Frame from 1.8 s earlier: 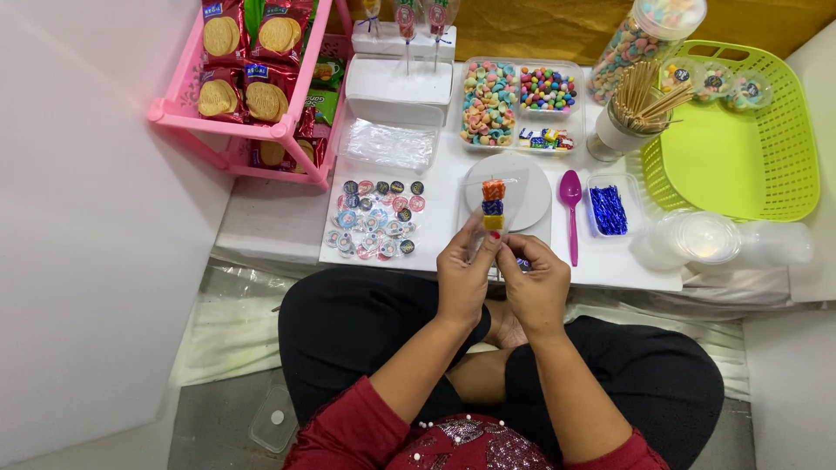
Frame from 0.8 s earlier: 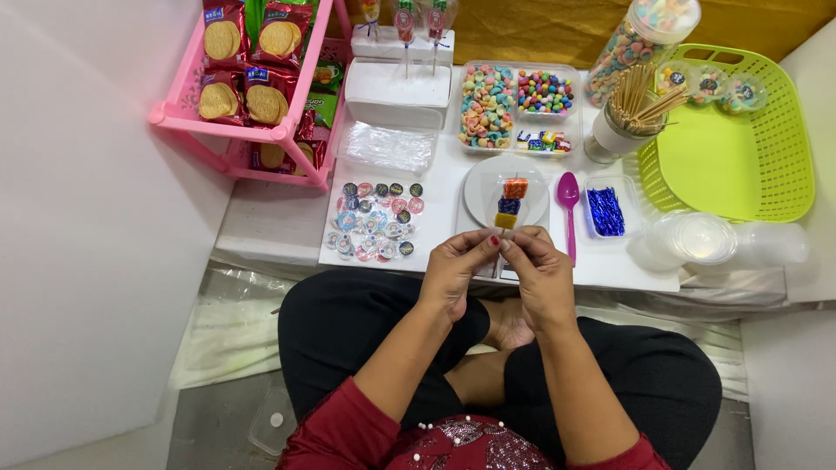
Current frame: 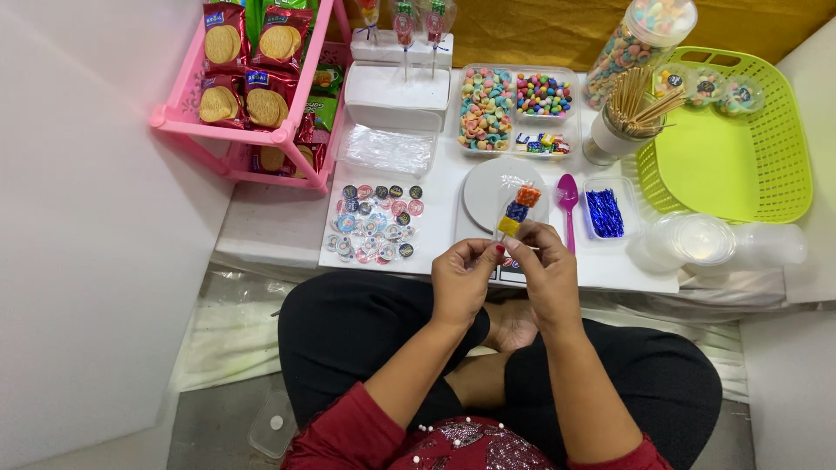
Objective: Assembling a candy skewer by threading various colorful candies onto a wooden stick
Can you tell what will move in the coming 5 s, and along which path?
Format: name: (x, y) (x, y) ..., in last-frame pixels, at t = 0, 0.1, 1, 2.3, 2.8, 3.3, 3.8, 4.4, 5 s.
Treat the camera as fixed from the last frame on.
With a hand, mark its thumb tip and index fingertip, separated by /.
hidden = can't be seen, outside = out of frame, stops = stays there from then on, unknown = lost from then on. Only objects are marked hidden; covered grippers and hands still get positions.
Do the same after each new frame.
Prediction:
candy skewer in clear wrapper: (516, 213) (517, 213) (514, 226) (477, 210) (475, 209) (477, 210) (479, 210) (501, 213) (504, 213)
blue twist tie: hidden hidden hidden hidden (614, 197) (620, 197) (615, 200) (519, 233) (483, 237)
left hand: (505, 242)/(501, 244) (504, 243)/(501, 244) (501, 251)/(499, 254) (472, 241)/(472, 247) (471, 242)/(472, 246) (473, 242)/(473, 248) (475, 244)/(475, 249) (490, 245)/(490, 250) (489, 245)/(485, 238)
right hand: (506, 241)/(507, 235) (511, 235)/(511, 230) (527, 211)/(529, 196) (611, 216)/(609, 212) (615, 211)/(615, 209) (614, 211)/(614, 207) (622, 210)/(622, 203) (530, 229)/(528, 217) (504, 244)/(500, 240)

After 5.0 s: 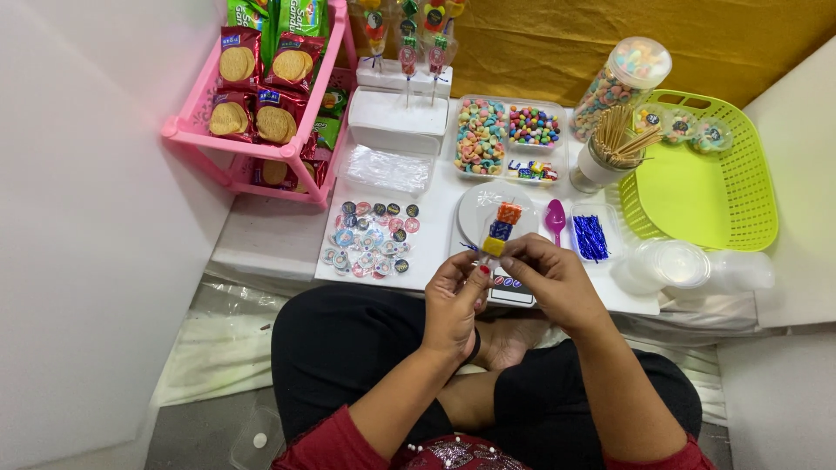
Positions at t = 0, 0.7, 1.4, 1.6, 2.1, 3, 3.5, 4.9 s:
candy skewer in clear wrapper: (500, 231) (493, 227) (499, 232) (494, 234) (485, 236) (477, 244) (494, 252) (495, 244)
blue twist tie: (481, 253) (480, 253) hidden hidden hidden (481, 276) (490, 280) (494, 275)
left hand: (486, 261)/(482, 255) (479, 259)/(477, 255) (477, 266)/(481, 266) (477, 266)/(483, 266) (465, 260)/(474, 263) (472, 258)/(471, 280) (486, 262)/(491, 274) (489, 260)/(491, 271)
right hand: (500, 261)/(496, 257) (503, 263)/(507, 256) (460, 263)/(468, 269) (461, 270)/(456, 267) (477, 270)/(464, 284) (492, 268)/(511, 297) (497, 262)/(525, 261) (500, 264)/(520, 255)

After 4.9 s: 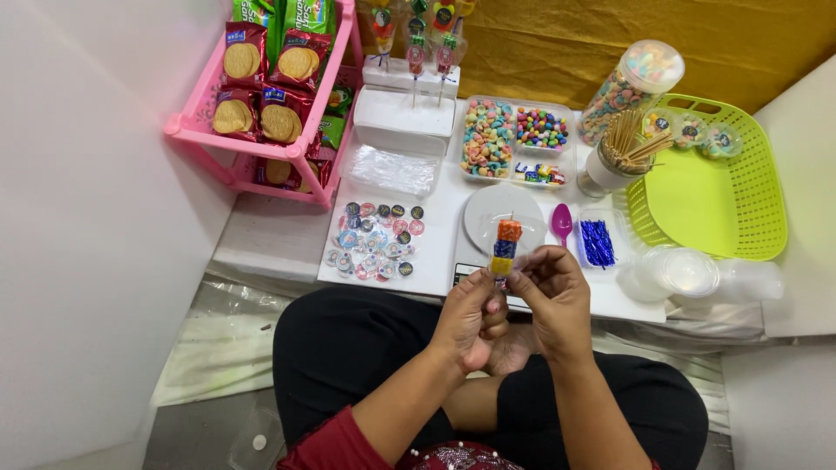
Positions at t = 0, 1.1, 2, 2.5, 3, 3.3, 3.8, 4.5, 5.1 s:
candy skewer in clear wrapper: (504, 249) (494, 251) (501, 254) (510, 255) (515, 263) (507, 254) (502, 250) (529, 266) (507, 241)
left hand: (498, 266)/(500, 276) (496, 269)/(493, 277) (500, 269)/(495, 271) (488, 266)/(478, 270) (495, 270)/(499, 263) (497, 266)/(498, 261) (501, 269)/(500, 262) (499, 282)/(503, 280) (501, 279)/(497, 274)
right hand: (509, 270)/(530, 261) (510, 278)/(512, 278) (509, 268)/(509, 272) (503, 263)/(503, 269) (503, 273)/(507, 272) (514, 264)/(512, 262) (506, 283)/(507, 269) (519, 281)/(524, 282) (512, 280)/(517, 269)

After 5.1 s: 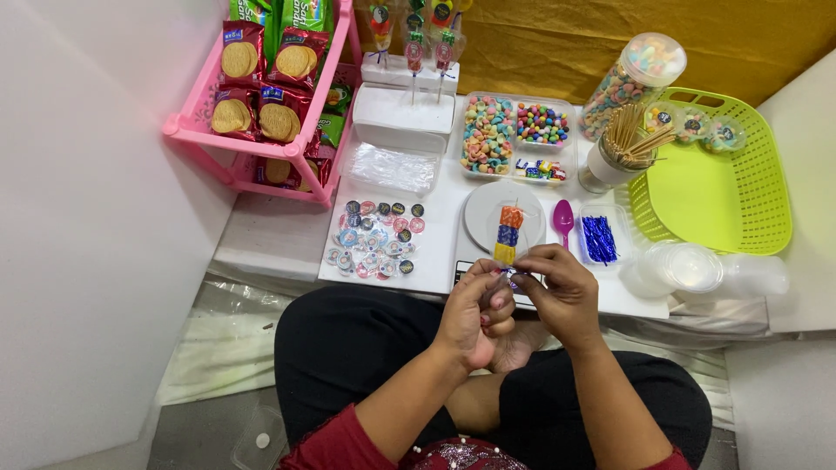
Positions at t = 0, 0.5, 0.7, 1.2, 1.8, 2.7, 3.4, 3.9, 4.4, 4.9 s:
candy skewer in clear wrapper: (507, 236) (538, 264) (539, 267) (525, 253) (524, 257) (500, 277) (509, 289) stops
blue twist tie: (509, 272) (516, 289) (517, 289) (512, 282) (517, 286) (493, 308) (504, 311) (500, 310) (502, 306) (511, 309)
left hand: (501, 275)/(497, 270) (509, 285)/(508, 284) (509, 283)/(506, 265) (504, 277)/(501, 256) (500, 279)/(501, 263) (513, 288)/(496, 260) (510, 266)/(507, 260) (498, 250)/(501, 256) (512, 260)/(506, 250) (502, 257)/(502, 259)
right hand: (512, 276)/(517, 265) (520, 279)/(517, 283) (522, 283)/(519, 282) (511, 277)/(508, 277) (529, 268)/(524, 250) (501, 280)/(499, 271) (519, 267)/(518, 261) (528, 254)/(522, 259) (516, 258)/(517, 252) (508, 266)/(509, 258)

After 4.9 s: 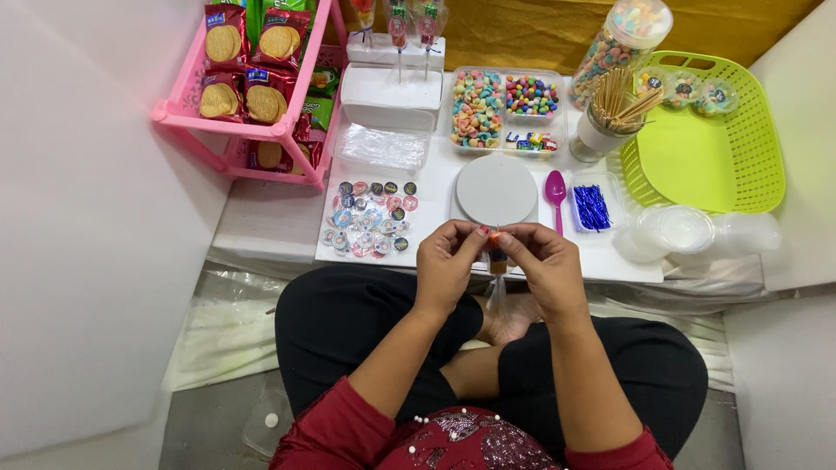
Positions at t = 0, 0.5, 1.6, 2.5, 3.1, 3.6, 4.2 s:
candy skewer in clear wrapper: (498, 255) (499, 258) (486, 253) (489, 212) (490, 209) stops
blue twist tie: (499, 277) (496, 285) (488, 281) (489, 235) (490, 231) (492, 230) (496, 228)
left hand: (489, 226)/(489, 229) (507, 265)/(498, 246) (494, 254)/(485, 249) (471, 202)/(475, 205) (495, 222)/(502, 212) (499, 220)/(504, 211) (498, 214)/(504, 202)
right hand: (494, 234)/(495, 227) (509, 234)/(508, 233) (522, 216)/(518, 216) (510, 203)/(506, 208) (507, 262)/(501, 245) (498, 263)/(499, 262) (496, 261)/(500, 251)

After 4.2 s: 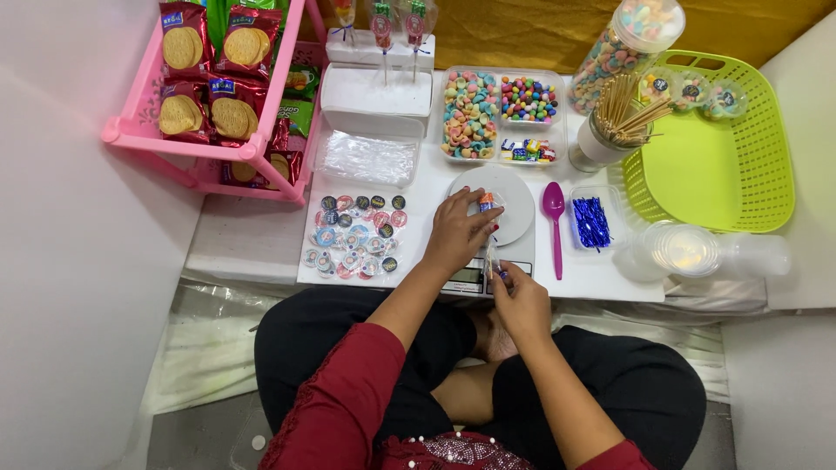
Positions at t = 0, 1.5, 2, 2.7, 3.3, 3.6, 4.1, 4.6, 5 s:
round pink sticker: (380, 219) (380, 219) (380, 219) (380, 219) (380, 219) (380, 219) (380, 219) (443, 231) (482, 257)
left hand: (494, 224)/(501, 211) (482, 229)/(483, 193) (483, 232)/(486, 189) (329, 214)/(336, 207) (378, 223)/(375, 216) (377, 224)/(376, 221) (378, 218)/(372, 217) (438, 232)/(437, 226) (481, 260)/(472, 234)
right hand: (492, 276)/(496, 264) (486, 218)/(495, 190) (484, 222)/(502, 190) (555, 229)/(550, 216) (539, 236)/(532, 228) (533, 236)/(528, 227) (532, 239)/(525, 230) (495, 240)/(491, 225) (480, 258)/(483, 240)

